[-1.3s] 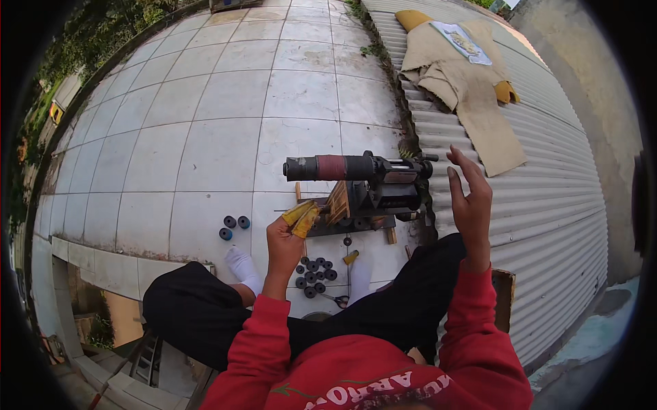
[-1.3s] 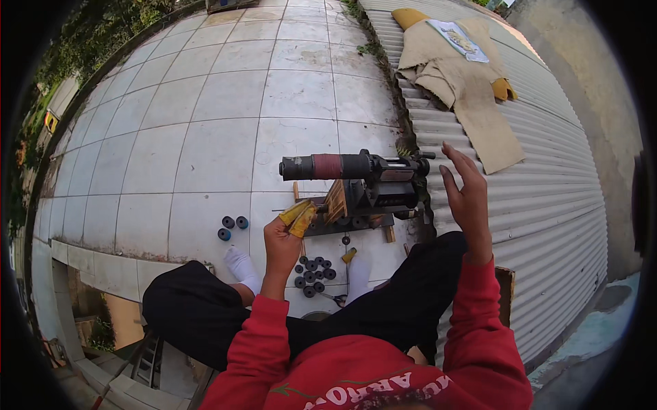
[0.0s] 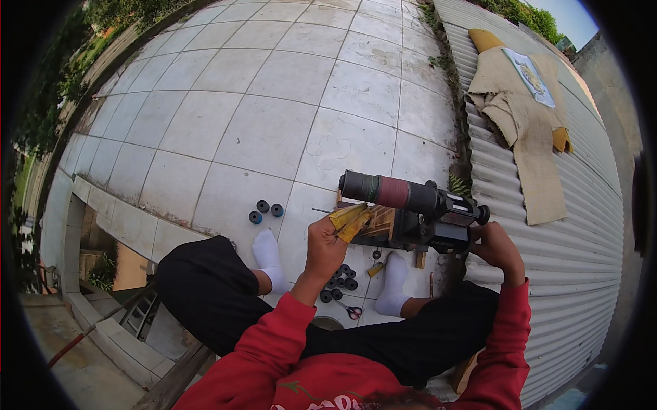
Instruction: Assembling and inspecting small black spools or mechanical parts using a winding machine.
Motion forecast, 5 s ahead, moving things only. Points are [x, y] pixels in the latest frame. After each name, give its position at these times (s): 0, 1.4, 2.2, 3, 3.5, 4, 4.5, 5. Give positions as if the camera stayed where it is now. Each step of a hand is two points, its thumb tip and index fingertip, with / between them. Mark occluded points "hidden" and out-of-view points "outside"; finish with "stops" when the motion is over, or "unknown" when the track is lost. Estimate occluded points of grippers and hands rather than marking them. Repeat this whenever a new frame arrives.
black crank handle of the winding machine: [475, 236] [486, 228] [479, 235] [475, 238] [484, 198] [478, 203] [478, 201] [479, 216]
left hand: [359, 221]/[360, 209] [353, 219]/[356, 206] [352, 221]/[355, 207] [350, 219]/[352, 205] [349, 219]/[350, 204] [350, 225]/[352, 212] [341, 238]/[343, 226] [345, 224]/[346, 211]
right hand: [470, 247]/[468, 237] [483, 236]/[485, 225] [481, 244]/[484, 234] [479, 248]/[481, 239] [479, 202]/[478, 191] [472, 210]/[469, 199] [471, 209]/[469, 199] [466, 226]/[467, 217]

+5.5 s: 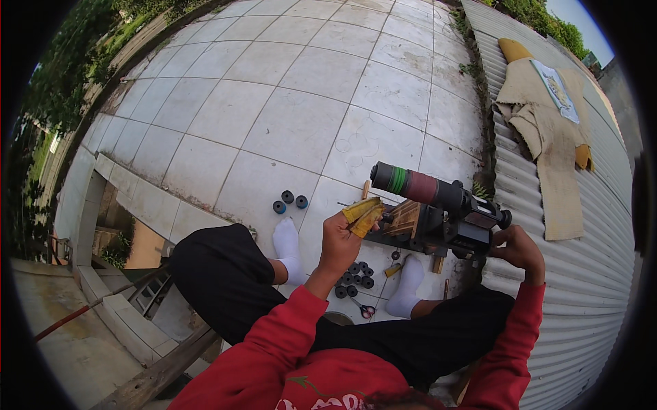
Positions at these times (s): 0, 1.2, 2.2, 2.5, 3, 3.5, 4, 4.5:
black crank handle of the winding machine: [496, 241] [490, 252] [491, 251] [518, 211] [493, 242] [504, 210] [513, 230] [499, 231]
right hand: [490, 256]/[489, 247] [493, 258]/[492, 249] [496, 256]/[495, 246] [510, 220]/[511, 210] [493, 252]/[494, 246] [495, 215]/[496, 209] [509, 237]/[510, 230] [490, 246]/[490, 242]

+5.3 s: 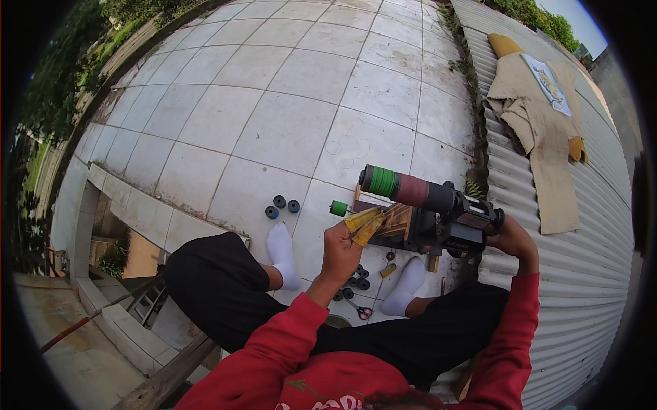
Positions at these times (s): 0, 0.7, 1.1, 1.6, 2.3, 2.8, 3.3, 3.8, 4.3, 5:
small spool of green thread: [338, 208] [338, 208] [338, 208] [338, 208] [338, 208] [296, 203] [310, 245] [250, 122] [281, 227] [364, 253]
left hand: [372, 225]/[375, 210] [368, 225]/[370, 211] [370, 224]/[372, 211] [380, 232]/[383, 221] [380, 253]/[382, 237] [373, 251]/[374, 235] [380, 265]/[378, 256] [393, 259]/[391, 240] [394, 261]/[391, 241] [413, 261]/[413, 256]
right hand: [482, 239]/[484, 235] [481, 223]/[482, 218] [502, 245]/[501, 237] [528, 226]/[523, 216] [377, 232]/[377, 217] [298, 215]/[297, 199] [311, 253]/[310, 239] [256, 137]/[257, 113] [289, 234]/[283, 221] [361, 258]/[368, 245]

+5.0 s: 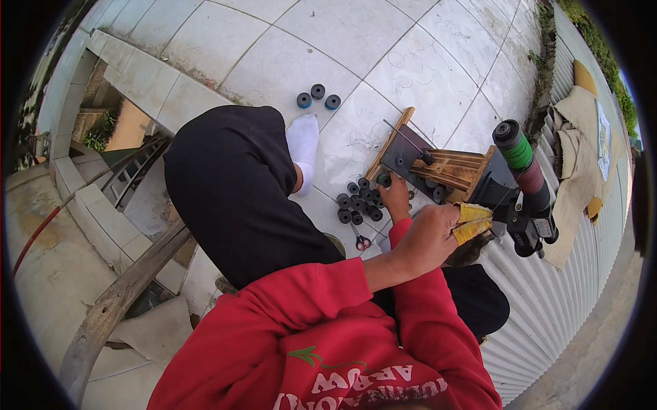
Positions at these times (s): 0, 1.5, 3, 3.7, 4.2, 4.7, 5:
small spool of green thread: [384, 180] hidden hidden [419, 195] stops
black crank handle of the winding machine: [540, 250] [531, 230] [553, 241] [553, 241] [544, 235] [531, 205] [526, 221]
winding drum with red and green thread: [524, 168] [481, 140] [495, 152] [495, 152] [476, 137] [461, 135] [459, 139]
left hand: [466, 228]/[468, 223] [416, 221]/[422, 208] [353, 203]/[355, 199] [409, 204]/[414, 197] [415, 201]/[418, 194] [428, 182]/[433, 172] [426, 179]/[431, 170]
right hand: [378, 184]/[390, 173] [529, 236]/[534, 224] [397, 204]/[403, 183] [497, 287]/[502, 278] [535, 235]/[538, 221] [523, 209]/[526, 196] [510, 220]/[513, 217]

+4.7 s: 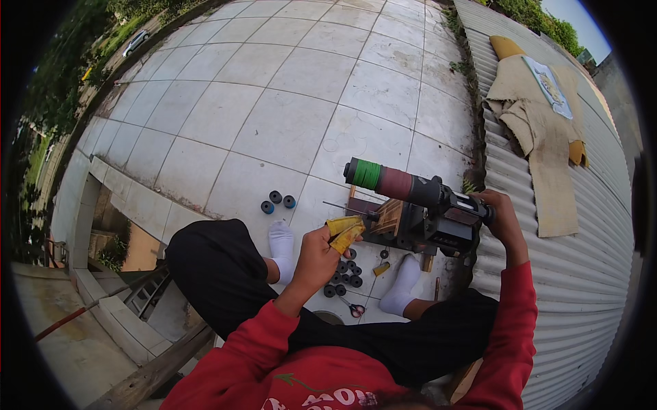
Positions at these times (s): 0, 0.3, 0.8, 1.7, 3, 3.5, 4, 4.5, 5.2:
black crank handle of the winding machine: [480, 202] [487, 219] [485, 231] [485, 207] [496, 227] [499, 222] stops
left hand: [353, 235]/[358, 226] [352, 233]/[358, 225] [352, 233]/[356, 224] [345, 235]/[352, 221] [357, 229]/[361, 216] [353, 224]/[357, 210] [334, 215]/[336, 198] [324, 216]/[323, 200] [340, 236]/[346, 224]
right hand: [478, 211]/[473, 197] [473, 228]/[476, 223] [473, 247]/[471, 237] [477, 212]/[478, 203] [494, 237]/[497, 225] [499, 233]/[501, 215] [350, 241]/[360, 219] [306, 210]/[304, 212] [414, 317]/[399, 301]

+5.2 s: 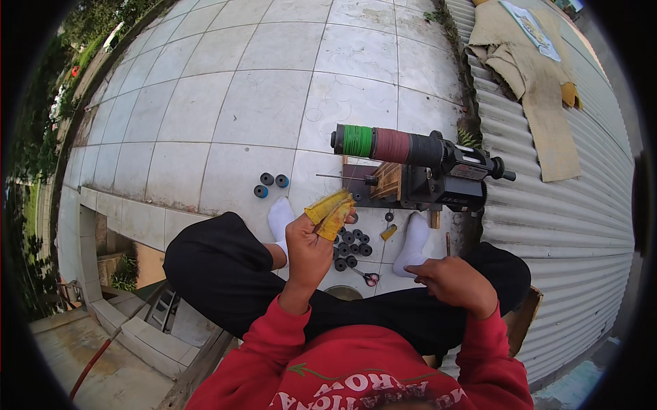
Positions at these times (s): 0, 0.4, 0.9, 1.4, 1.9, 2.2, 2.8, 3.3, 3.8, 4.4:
black crank handle of the winding machine: [508, 175] [508, 175] [506, 174] [488, 150] [488, 203] [500, 153] [487, 203] [488, 156] [503, 186] [493, 183]
left hand: [340, 212]/[343, 197] [337, 214]/[342, 199] [342, 212]/[346, 196] [346, 211]/[350, 194] [349, 212]/[353, 191] [352, 212]/[355, 193] [355, 211]/[359, 194] [358, 212]/[361, 195] [356, 209]/[357, 191] [352, 208]/[355, 192]
right hand: [430, 282]/[413, 267] [505, 182]/[498, 153] [502, 181]/[499, 168] [488, 158]/[482, 143] [490, 210]/[489, 196] [499, 163]/[498, 151] [492, 210]/[489, 199] [486, 163]/[481, 151] [501, 193]/[500, 181] [481, 196]/[481, 187]

